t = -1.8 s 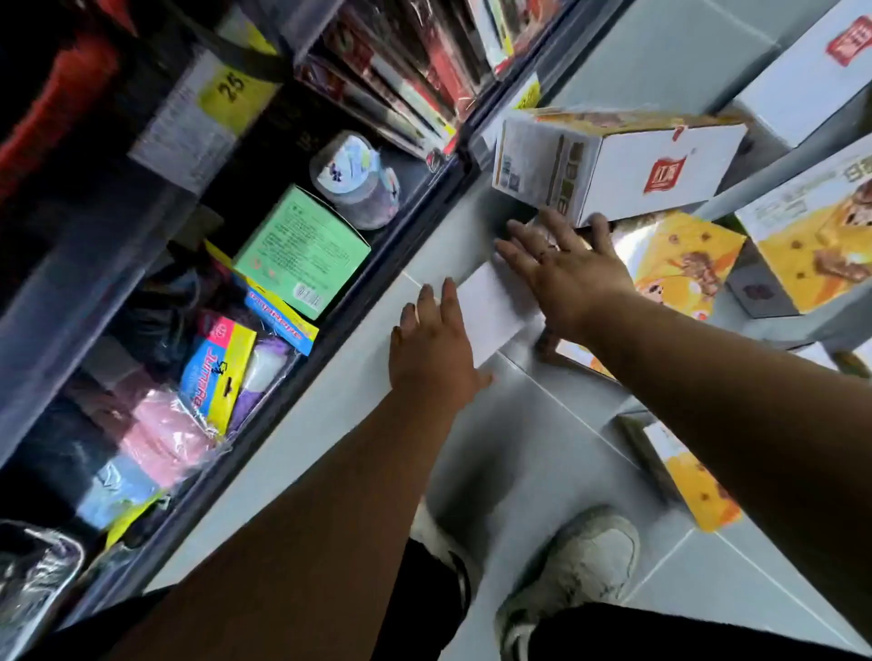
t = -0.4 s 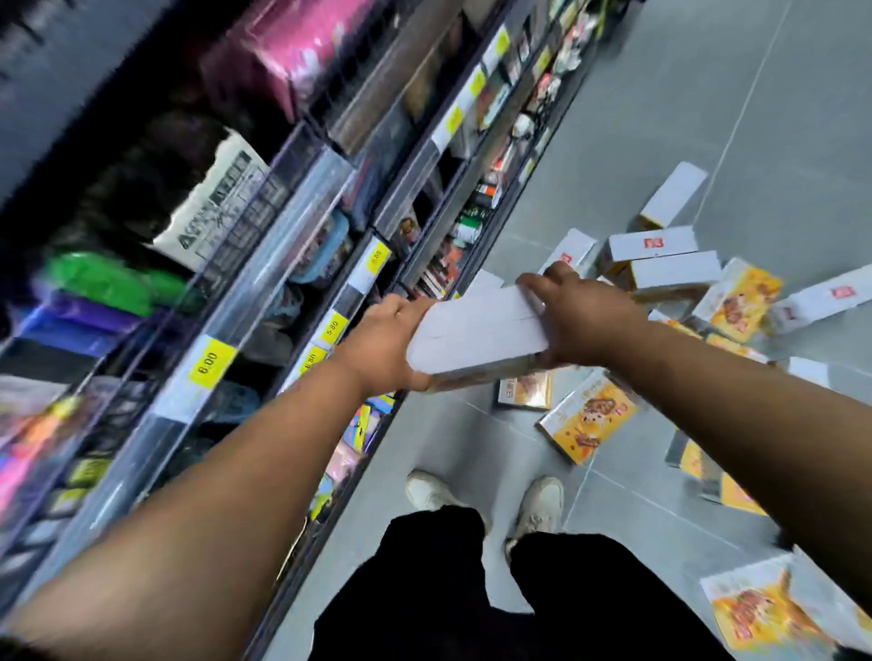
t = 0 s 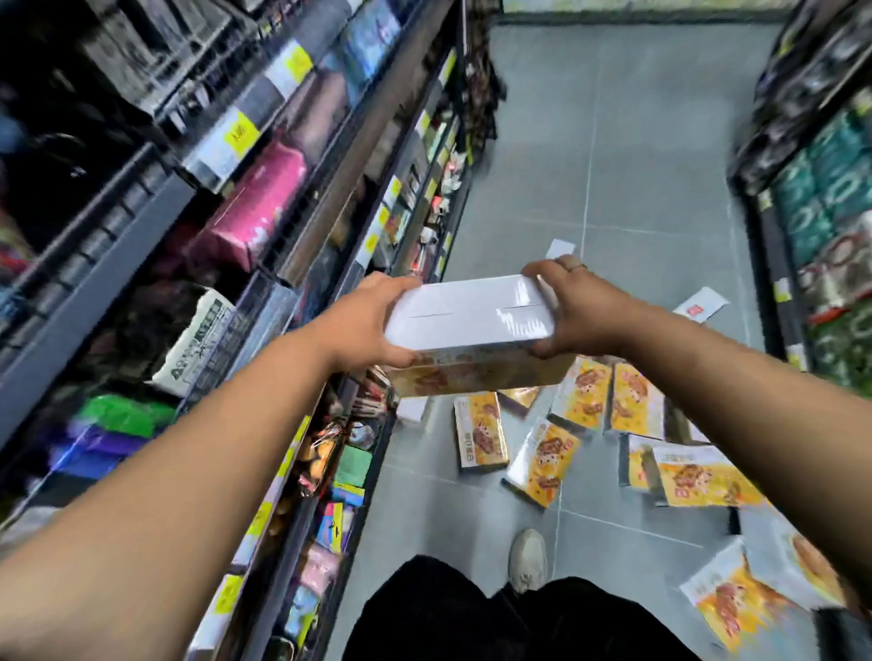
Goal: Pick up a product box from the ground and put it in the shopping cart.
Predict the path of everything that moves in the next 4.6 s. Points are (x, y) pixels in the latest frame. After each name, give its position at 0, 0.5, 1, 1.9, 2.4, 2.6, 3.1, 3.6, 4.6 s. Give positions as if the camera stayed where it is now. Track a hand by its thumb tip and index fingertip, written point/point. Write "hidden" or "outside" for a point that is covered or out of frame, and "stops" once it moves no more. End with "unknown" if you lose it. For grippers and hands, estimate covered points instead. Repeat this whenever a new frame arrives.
yellow and white snack box: (473, 331) (636, 374) outside hidden hidden hidden hidden hidden hidden
left hand: (416, 361)/(414, 288) (557, 346)/(580, 249) outside unknown
right hand: (532, 355)/(525, 272) (730, 425)/(820, 318) unknown

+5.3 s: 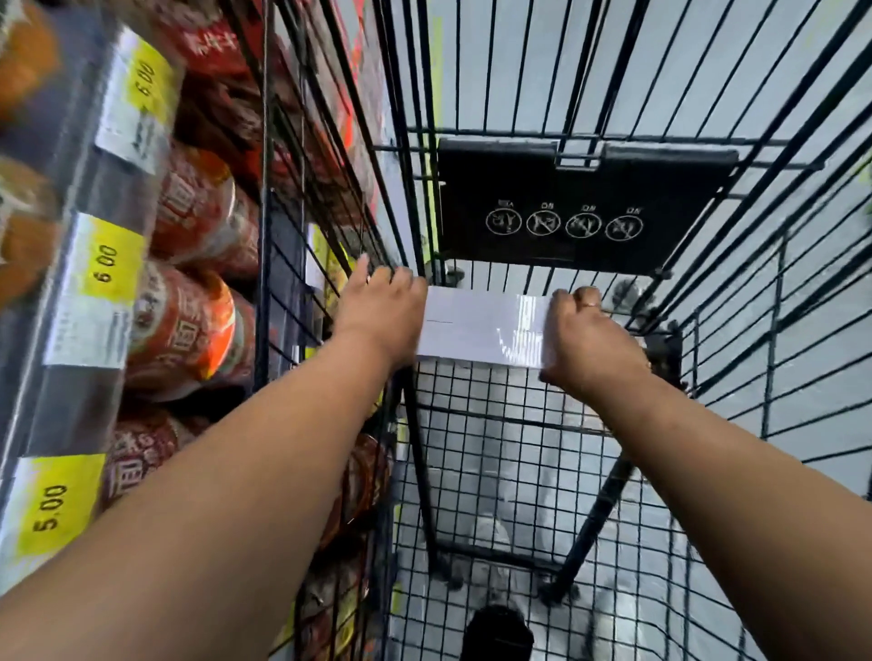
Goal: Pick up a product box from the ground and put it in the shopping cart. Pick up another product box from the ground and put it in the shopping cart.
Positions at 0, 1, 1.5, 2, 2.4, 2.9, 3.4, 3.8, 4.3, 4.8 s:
yellow and white snack box: (480, 327) (541, 380) (541, 380) (541, 380) hidden hidden hidden hidden hidden hidden
left hand: (408, 326)/(414, 283) (588, 415)/(586, 253) unknown
right hand: (558, 353)/(563, 312) (708, 461)/(845, 273) unknown

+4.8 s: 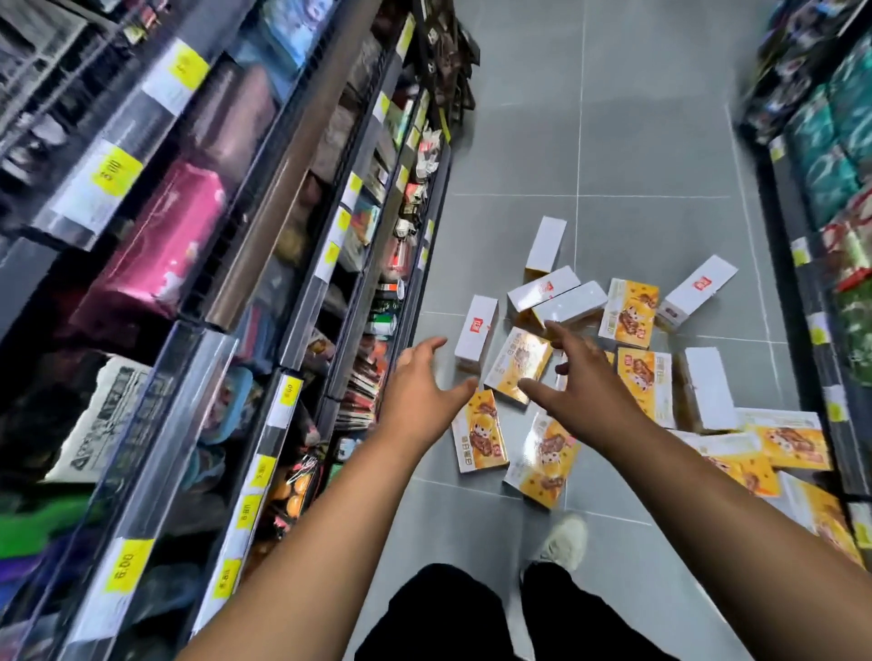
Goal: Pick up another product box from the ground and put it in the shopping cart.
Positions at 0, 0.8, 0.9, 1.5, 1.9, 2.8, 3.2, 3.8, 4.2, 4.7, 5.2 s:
yellow and white snack box: (476, 333) (476, 333) (476, 333) (473, 344) (471, 347) (519, 256) (648, 154) outside hidden hidden hidden
left hand: (474, 374)/(444, 334) (485, 351)/(455, 333) (489, 351)/(458, 332) (459, 368)/(456, 338) (449, 363)/(453, 331) (469, 268)/(476, 209) (575, 147)/(591, 27) outside unknown
right hand: (519, 375)/(547, 313) (496, 353)/(500, 322) (494, 353)/(497, 324) (492, 341)/(482, 313) (494, 347)/(487, 322) (568, 275)/(571, 215) (728, 197)/(790, 92) outside unknown

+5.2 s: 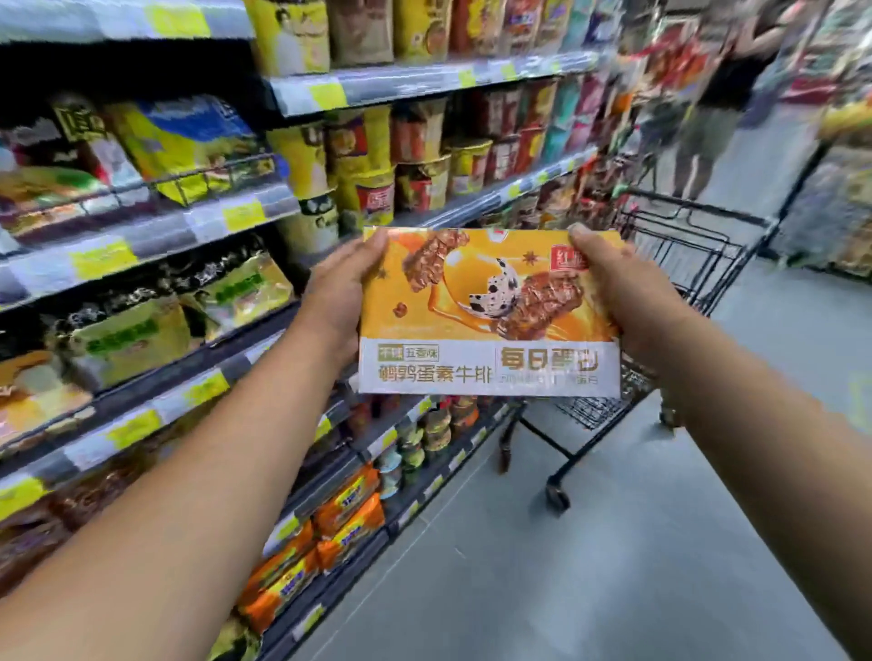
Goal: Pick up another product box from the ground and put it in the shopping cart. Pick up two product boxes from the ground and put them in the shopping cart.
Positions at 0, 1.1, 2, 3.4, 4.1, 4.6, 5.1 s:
yellow and white snack box: (490, 312) (629, 242) (595, 306) (590, 332) (581, 322) (581, 322) hidden
left hand: (395, 238)/(406, 247) (603, 185)/(595, 185) (571, 283)/(578, 271) (578, 312)/(583, 300) (669, 280)/(685, 261) (816, 366)/(870, 351) outside
right hand: (576, 228)/(576, 252) (690, 188)/(686, 204) (619, 300)/(634, 288) (605, 332)/(618, 321) (685, 294)/(717, 281) (834, 397)/outside outside

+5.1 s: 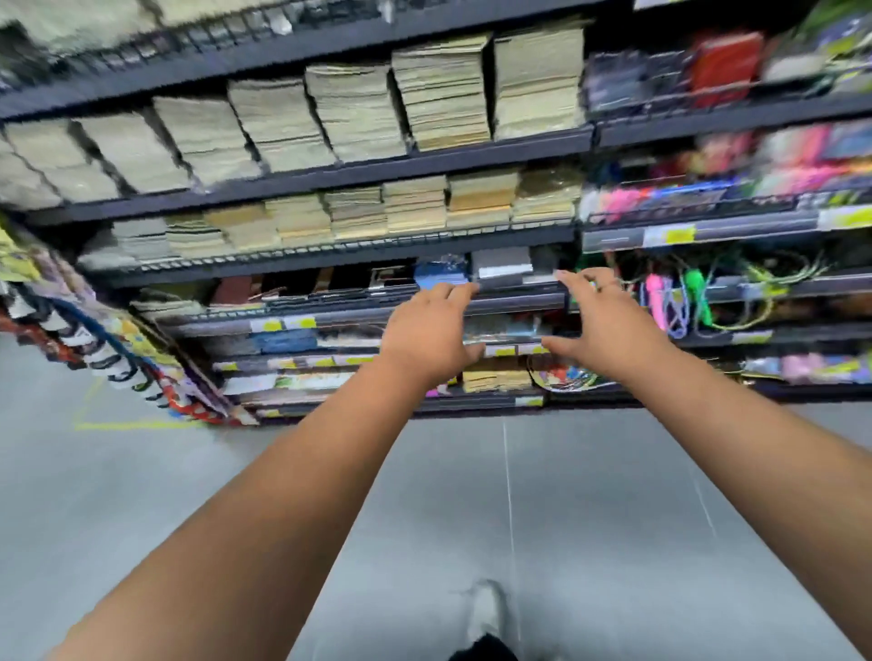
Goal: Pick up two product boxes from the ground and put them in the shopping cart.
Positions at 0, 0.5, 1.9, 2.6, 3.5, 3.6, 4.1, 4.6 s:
left hand: (484, 342)/(476, 280) (794, 340)/(836, 274) outside outside outside outside outside outside
right hand: (542, 340)/(558, 270) (858, 371)/outside outside outside outside outside outside outside

